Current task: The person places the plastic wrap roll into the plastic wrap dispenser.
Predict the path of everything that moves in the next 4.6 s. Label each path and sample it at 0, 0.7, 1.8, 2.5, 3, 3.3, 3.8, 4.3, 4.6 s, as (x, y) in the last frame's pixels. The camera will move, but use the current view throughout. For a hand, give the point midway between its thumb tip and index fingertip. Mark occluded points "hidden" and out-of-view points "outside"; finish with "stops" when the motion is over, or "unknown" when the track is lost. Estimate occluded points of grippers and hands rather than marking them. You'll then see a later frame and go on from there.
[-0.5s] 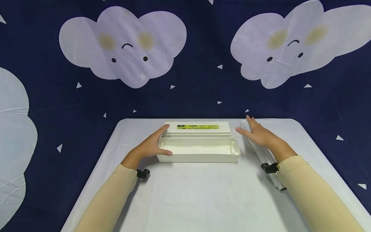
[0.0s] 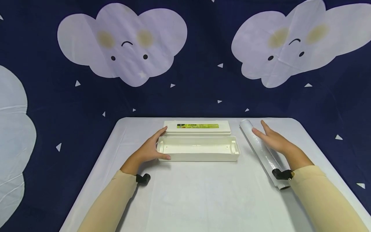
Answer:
right hand: (259, 125) (264, 134) (262, 148) (262, 148) (262, 148) (262, 148) (263, 148) (264, 146) (263, 143)

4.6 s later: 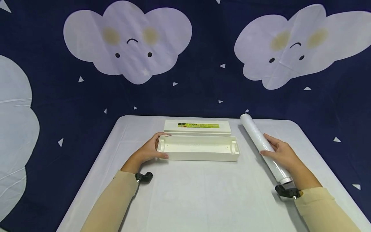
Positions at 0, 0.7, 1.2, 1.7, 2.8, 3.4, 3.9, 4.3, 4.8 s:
plastic wrap roll: (265, 148) (261, 142) (258, 140) (253, 137) (238, 135) (231, 136) (226, 135) (223, 137) (218, 138)
right hand: (263, 143) (258, 135) (255, 132) (249, 132) (235, 131) (228, 132) (224, 133) (221, 134) (217, 136)

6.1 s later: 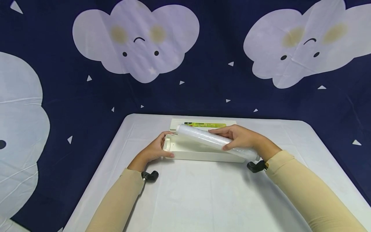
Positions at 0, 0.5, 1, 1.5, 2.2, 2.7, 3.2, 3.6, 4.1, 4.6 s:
plastic wrap roll: (217, 142) (215, 143) (213, 145) (210, 146) (208, 145) stops
right hand: (217, 141) (215, 143) (213, 144) (210, 146) (207, 146) stops

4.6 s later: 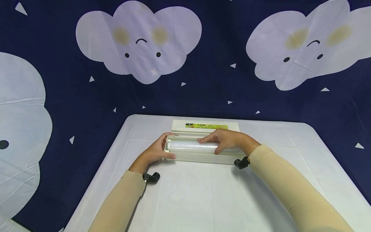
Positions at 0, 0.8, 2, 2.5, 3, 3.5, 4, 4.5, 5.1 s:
left hand: (175, 146) (175, 146) (175, 145) (175, 145) (175, 146) (175, 146) (174, 143) (168, 134) (173, 120)
right hand: (208, 149) (208, 149) (232, 134) (239, 141) (238, 147) stops

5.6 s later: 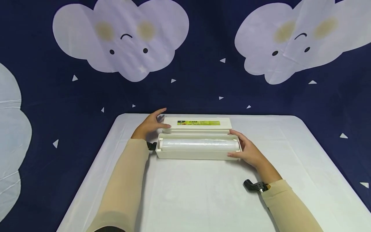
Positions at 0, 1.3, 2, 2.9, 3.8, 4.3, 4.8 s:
left hand: (169, 118) (172, 124) (171, 125) (168, 123) (164, 122) (164, 123) (162, 126)

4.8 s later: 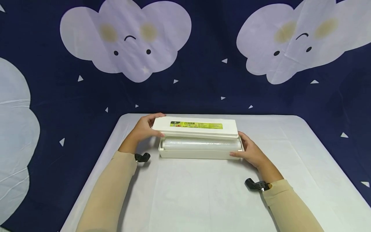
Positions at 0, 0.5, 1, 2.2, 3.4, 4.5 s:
white dispenser lid with green label: (196, 126) (196, 131) (198, 132) (199, 132) (202, 140) (202, 141)
left hand: (165, 126) (165, 130) (167, 130) (168, 132) (171, 140) (170, 141)
right hand: (232, 143) (233, 142) (236, 136) (234, 133) (236, 142) (236, 142)

